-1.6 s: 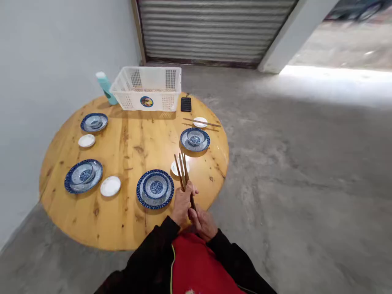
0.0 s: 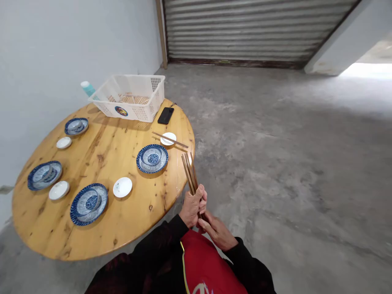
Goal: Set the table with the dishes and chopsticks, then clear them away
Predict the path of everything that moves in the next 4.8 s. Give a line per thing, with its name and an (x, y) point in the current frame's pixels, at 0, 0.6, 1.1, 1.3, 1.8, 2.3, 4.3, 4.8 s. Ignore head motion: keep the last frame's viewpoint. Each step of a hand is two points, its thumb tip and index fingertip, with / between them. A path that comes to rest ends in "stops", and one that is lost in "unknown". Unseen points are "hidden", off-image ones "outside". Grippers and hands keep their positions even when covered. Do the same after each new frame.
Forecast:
bunch of brown chopsticks: (194, 188) (178, 162) (170, 155) (171, 150) (182, 130) (189, 127) (185, 115) (179, 104)
pair of brown chopsticks: (170, 140) (170, 140) (170, 142) (170, 142) (182, 129) (193, 126) hidden hidden
left hand: (202, 185)/(204, 198) (183, 150)/(187, 163) (174, 144)/(180, 154) (173, 140)/(179, 149) (188, 121)/(192, 128) (199, 115)/(203, 127) (179, 114)/(185, 121) unknown
right hand: (198, 219)/(193, 218) (188, 183)/(184, 183) (181, 149)/(184, 150) (182, 149)/(185, 153) (199, 140)/(200, 148) (202, 140)/(202, 146) (176, 112)/(180, 116) (174, 109)/(176, 113)

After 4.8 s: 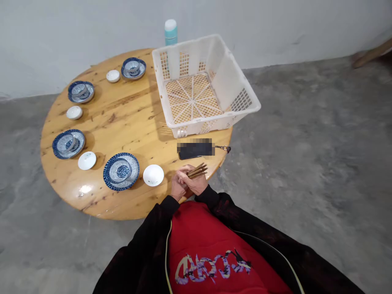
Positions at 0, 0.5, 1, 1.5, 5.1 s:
bunch of brown chopsticks: (195, 173) (188, 181) (187, 178) (198, 135) (212, 105)
right hand: (176, 172)/(177, 175) (174, 184)/(185, 184) (172, 177)/(185, 178) (188, 130)/(194, 142) (220, 118)/(211, 110)

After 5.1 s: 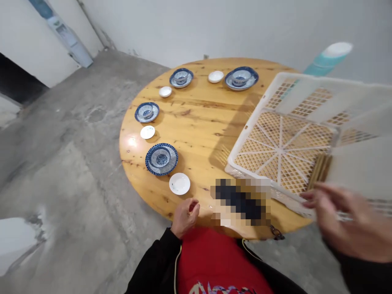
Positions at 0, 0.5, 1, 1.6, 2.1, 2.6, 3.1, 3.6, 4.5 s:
left hand: (199, 205)/(200, 205) (180, 224)/(184, 225) (112, 225)/(118, 222) (96, 200)/(102, 198) (92, 161)/(98, 162) (94, 126)/(99, 127) (107, 107)/(112, 110) (117, 86)/(121, 89) (145, 61)/(147, 65)
right hand: (310, 199)/(308, 179) (202, 224)/(195, 223) (131, 226)/(131, 228) (104, 198)/(106, 198) (98, 155)/(101, 156) (99, 127)/(102, 129) (108, 109)/(110, 111) (121, 83)/(124, 86) (143, 65)/(144, 68)

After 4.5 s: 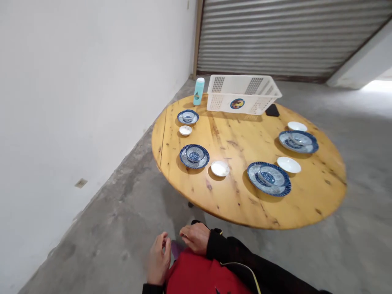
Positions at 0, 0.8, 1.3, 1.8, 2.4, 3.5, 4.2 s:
blue patterned bowl: (188, 116) (188, 116) (188, 116) (190, 115) (197, 119) (198, 159) (192, 163)
left hand: (168, 240)/(170, 235) (163, 170)/(165, 174) (171, 121)/(171, 124) (184, 111)/(183, 114) (189, 113)/(186, 114) (193, 143)/(194, 143) (190, 147)/(193, 150)
right hand: (183, 239)/(181, 238) (171, 184)/(170, 185) (179, 172)/(177, 174) (176, 170)/(174, 174) (195, 155)/(193, 158) (202, 157)/(208, 159) (197, 159)/(194, 161)

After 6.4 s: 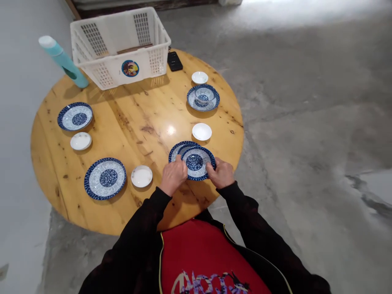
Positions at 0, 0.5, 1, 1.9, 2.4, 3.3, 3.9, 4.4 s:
blue patterned bowl: (198, 163) (192, 158) (189, 158) (211, 183) (286, 184) (264, 119) (223, 86) (209, 90)
blue patterned bowl: (185, 153) (191, 159) hidden hidden hidden hidden hidden hidden
left hand: (183, 163)/(180, 160) (181, 160)/(176, 154) (181, 158)/(175, 153) (201, 180)/(200, 168) (277, 179)/(271, 168) (256, 118)/(250, 121) (215, 90)/(213, 94) (206, 94)/(205, 98)
right hand: (207, 163)/(208, 168) (202, 158)/(204, 152) (196, 156)/(197, 153) (221, 181)/(215, 178) (296, 179)/(282, 177) (268, 114)/(261, 120) (227, 82)/(223, 87) (212, 85)/(207, 88)

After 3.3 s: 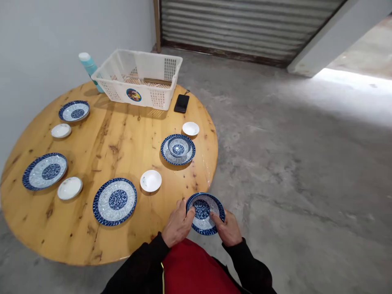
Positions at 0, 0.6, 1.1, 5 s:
blue patterned bowl: (205, 213) (190, 152) (182, 147) (251, 108)
left hand: (192, 207)/(193, 203) (177, 152)/(177, 154) (172, 149)/(173, 152) (254, 101)/(242, 101)
right hand: (210, 210)/(207, 211) (196, 151)/(194, 152) (189, 144)/(186, 143) (250, 109)/(243, 112)

